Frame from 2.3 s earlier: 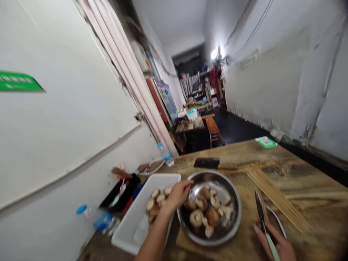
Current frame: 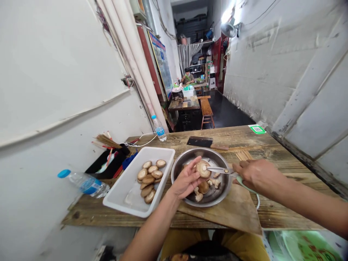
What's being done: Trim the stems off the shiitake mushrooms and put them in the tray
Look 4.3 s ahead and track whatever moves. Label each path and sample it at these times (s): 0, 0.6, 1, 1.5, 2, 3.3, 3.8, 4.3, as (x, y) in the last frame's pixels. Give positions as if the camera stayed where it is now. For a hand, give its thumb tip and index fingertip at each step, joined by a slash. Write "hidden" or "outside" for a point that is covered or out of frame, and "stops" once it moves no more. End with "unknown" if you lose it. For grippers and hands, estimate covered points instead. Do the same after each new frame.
green-handled scissors: (231, 172) (232, 174) (228, 173) (231, 169) (229, 178) (237, 171) (235, 171) (217, 169)
shiitake mushroom: (203, 169) (201, 162) (202, 160) (199, 163) (200, 157) (209, 162) (205, 164) (211, 173)
left hand: (201, 174)/(201, 158) (206, 173)/(195, 152) (208, 169)/(197, 150) (206, 169)/(194, 156) (192, 155)/(192, 150) (212, 175)/(206, 152) (207, 174)/(201, 155) (214, 185)/(209, 164)
right hand: (237, 176)/(240, 172) (233, 180)/(236, 175) (228, 180)/(236, 175) (236, 174)/(240, 172) (227, 185)/(235, 182) (239, 178)/(246, 173) (238, 178)/(245, 175) (212, 173)/(211, 169)

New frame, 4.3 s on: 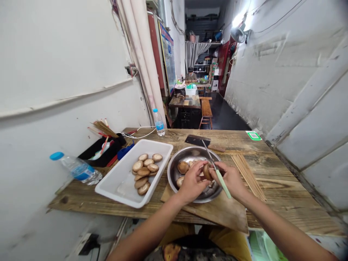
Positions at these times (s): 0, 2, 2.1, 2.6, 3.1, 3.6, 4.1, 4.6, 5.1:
green-handled scissors: (215, 168) (221, 174) (222, 174) (223, 171) (225, 172) (233, 170) (230, 182) (229, 178) (226, 174)
shiitake mushroom: (208, 171) (148, 159) stops
shiitake mushroom: hidden (195, 161) (197, 163) (199, 162) (202, 165) (200, 169) (202, 169) (204, 160) (205, 160)
left hand: (211, 183)/(208, 163) (192, 153)/(200, 158) (191, 156)/(199, 160) (195, 156)/(199, 158) (199, 160)/(203, 162) (196, 165)/(200, 164) (199, 165)/(196, 161) (202, 162)/(201, 157) (206, 164)/(202, 159)
right hand: (210, 171)/(209, 167) (224, 182)/(223, 172) (226, 181)/(225, 171) (226, 176)/(228, 170) (229, 177)/(232, 171) (242, 171)/(239, 168) (242, 187)/(236, 181) (231, 184)/(235, 177) (228, 181)/(233, 175)

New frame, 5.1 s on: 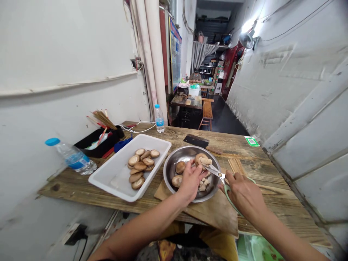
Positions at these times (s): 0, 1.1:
green-handled scissors: (222, 176) (209, 173)
shiitake mushroom: (202, 160) (199, 168)
left hand: (204, 164)/(200, 159) (203, 172)/(198, 159)
right hand: (223, 183)/(229, 177) (205, 175)/(207, 175)

